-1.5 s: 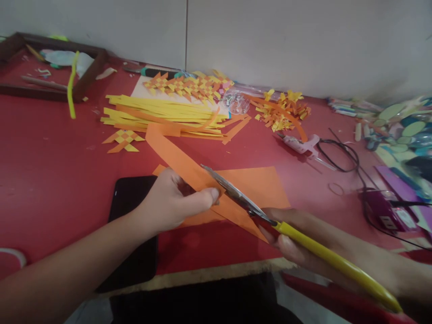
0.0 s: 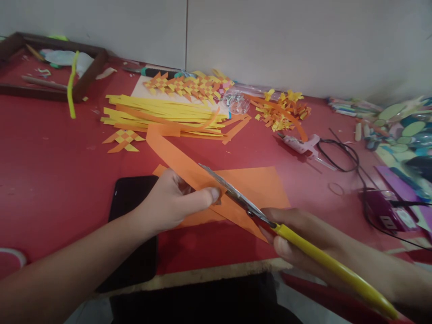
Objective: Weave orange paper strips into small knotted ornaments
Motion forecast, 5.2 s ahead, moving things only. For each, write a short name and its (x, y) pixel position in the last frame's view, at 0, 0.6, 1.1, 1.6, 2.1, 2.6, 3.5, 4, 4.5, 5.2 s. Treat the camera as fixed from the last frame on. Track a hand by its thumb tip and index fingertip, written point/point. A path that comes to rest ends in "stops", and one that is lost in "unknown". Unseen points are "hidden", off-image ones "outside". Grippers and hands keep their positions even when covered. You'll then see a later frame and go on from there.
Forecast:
scissors with yellow and red handles: (283, 232) (282, 230) (298, 171) (294, 163) (309, 173) stops
long orange paper strip: (179, 160) (179, 160) (178, 158) (184, 157) (200, 182) (241, 156) (238, 168) (237, 169) (233, 174) (241, 174)
left hand: (221, 192)/(223, 198) (220, 192)/(222, 198) (226, 192)/(230, 197) (229, 197)/(216, 215) (217, 177)/(216, 154) (207, 161)/(200, 157) (210, 175)/(211, 169) (214, 180)/(212, 179) (211, 177)/(209, 177) (214, 185)/(213, 188)
right hand: (264, 247)/(285, 254) (267, 251)/(274, 254) (284, 177)/(302, 181) (293, 163)/(291, 168) (244, 195)/(255, 204) (270, 154)/(277, 160) (223, 181)/(223, 180) (225, 184)/(227, 177) (244, 170)/(251, 151) (225, 187)/(222, 184)

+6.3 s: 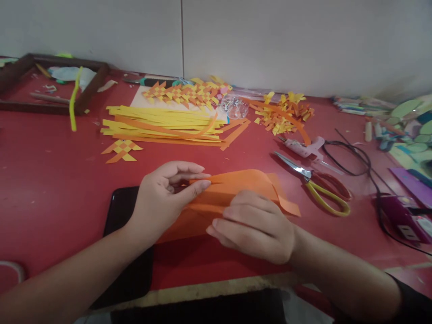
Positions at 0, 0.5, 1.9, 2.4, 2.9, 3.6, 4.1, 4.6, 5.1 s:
long orange paper strip: (252, 173) (266, 181) (268, 176) (267, 173) (266, 171) (267, 165) (262, 169) (262, 168) (264, 166)
left hand: (209, 182)/(200, 172) (215, 191)/(208, 174) (217, 194)/(211, 189) (215, 188)/(197, 184) (218, 194)/(211, 170) (205, 180)/(191, 169) (215, 190)/(203, 175) (214, 190)/(201, 176) (218, 196)/(209, 180)
right hand: (213, 230)/(213, 231) (221, 191)/(225, 198) (219, 189)/(225, 199) (224, 183)/(230, 193) (221, 187)/(229, 199) (230, 174)/(234, 185) (220, 189)/(225, 197) (222, 185)/(226, 191) (223, 188)/(227, 193)

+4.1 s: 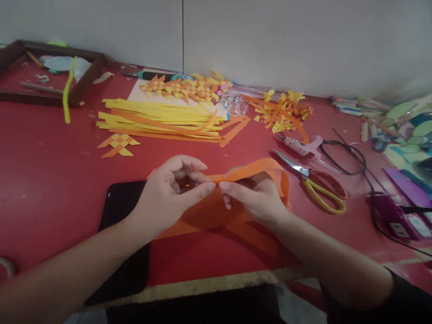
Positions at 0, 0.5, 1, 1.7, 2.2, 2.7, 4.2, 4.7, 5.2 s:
long orange paper strip: (262, 165) (262, 164) (264, 162) (258, 157) (250, 161) (248, 163) (237, 170) (236, 180) (231, 186)
left hand: (214, 186)/(202, 170) (213, 186)/(200, 172) (217, 192)/(208, 176) (210, 188)/(197, 182) (219, 194)/(218, 199) (219, 191)/(215, 200) (222, 204)/(231, 194) (224, 218)/(235, 195) (222, 218)/(238, 194)
right hand: (219, 185)/(223, 193) (222, 181)/(225, 187) (222, 184)/(226, 189) (227, 177)/(234, 186) (224, 182)/(223, 184) (225, 178)/(231, 187) (231, 172)/(241, 181) (245, 162)/(253, 170) (231, 176)/(237, 186)

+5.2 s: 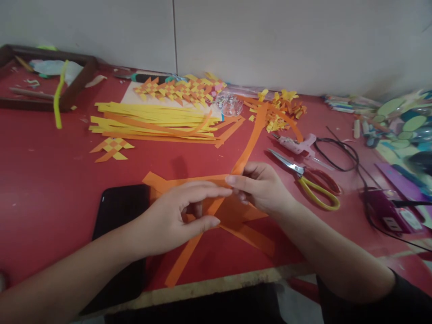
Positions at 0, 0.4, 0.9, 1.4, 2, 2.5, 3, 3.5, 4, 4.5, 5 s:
long orange paper strip: (226, 187) (224, 191) (210, 206) (208, 210) (207, 216) (204, 224) (199, 230) (198, 237) (197, 244) (196, 247) (227, 178)
left hand: (217, 219)/(233, 194) (217, 221)/(230, 197) (215, 205)/(223, 201) (218, 210)/(225, 195) (217, 213)/(228, 198) (218, 217)/(228, 198) (213, 201)/(221, 201) (214, 205)/(223, 198) (214, 212)/(226, 196) (214, 213)/(227, 195) (204, 183)/(195, 145)
right hand: (225, 177)/(232, 186) (234, 168)/(249, 176) (215, 188)/(225, 194) (220, 177)/(230, 184) (222, 171)/(233, 188) (226, 166)/(236, 176) (214, 184)/(223, 190) (218, 178)/(227, 183) (226, 168)/(236, 175) (234, 160)/(236, 166) (217, 175)/(223, 184)

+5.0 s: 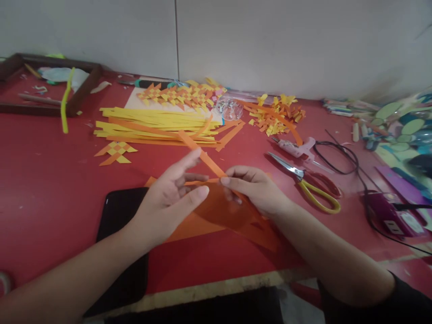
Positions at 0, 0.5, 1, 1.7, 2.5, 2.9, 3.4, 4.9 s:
long orange paper strip: (228, 181) (233, 240) (266, 239) (251, 256) (252, 261) (249, 256) (250, 259) (215, 204)
left hand: (206, 186)/(197, 149) (204, 179)/(194, 176) (209, 179)/(204, 179) (216, 197)/(212, 197) (214, 199)/(211, 203) (213, 191)/(209, 197) (215, 201)/(213, 205) (223, 210)/(213, 211)
right hand: (218, 179)/(224, 187) (221, 193)/(222, 206) (224, 180)/(233, 184) (214, 192)/(217, 190) (214, 197)/(219, 197) (215, 196)/(219, 195) (214, 196)/(219, 196) (219, 203)/(221, 201)

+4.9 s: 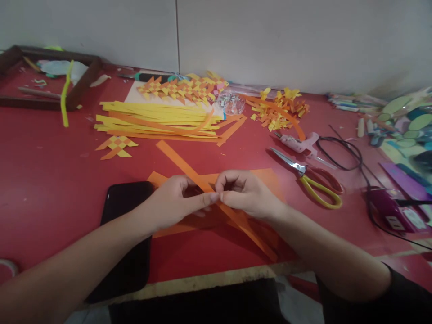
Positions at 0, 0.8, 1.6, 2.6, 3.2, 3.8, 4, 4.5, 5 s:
long orange paper strip: (216, 198) (201, 177) (188, 169) (247, 231) (248, 242) (245, 246) (242, 244) (244, 218) (220, 192)
left hand: (223, 204)/(214, 205) (208, 170)/(198, 185) (216, 185)/(205, 199) (213, 179)/(200, 181) (220, 210)/(209, 203) (216, 196)/(209, 199) (215, 188)/(206, 193) (212, 175)/(200, 167) (201, 162)/(188, 174)
right hand: (219, 197)/(221, 196) (222, 193)/(225, 191) (233, 171)/(231, 178) (214, 195)/(222, 196) (215, 196)/(216, 195) (216, 196)/(222, 196) (218, 196)/(223, 196) (224, 189)/(227, 189) (221, 193)/(226, 193)

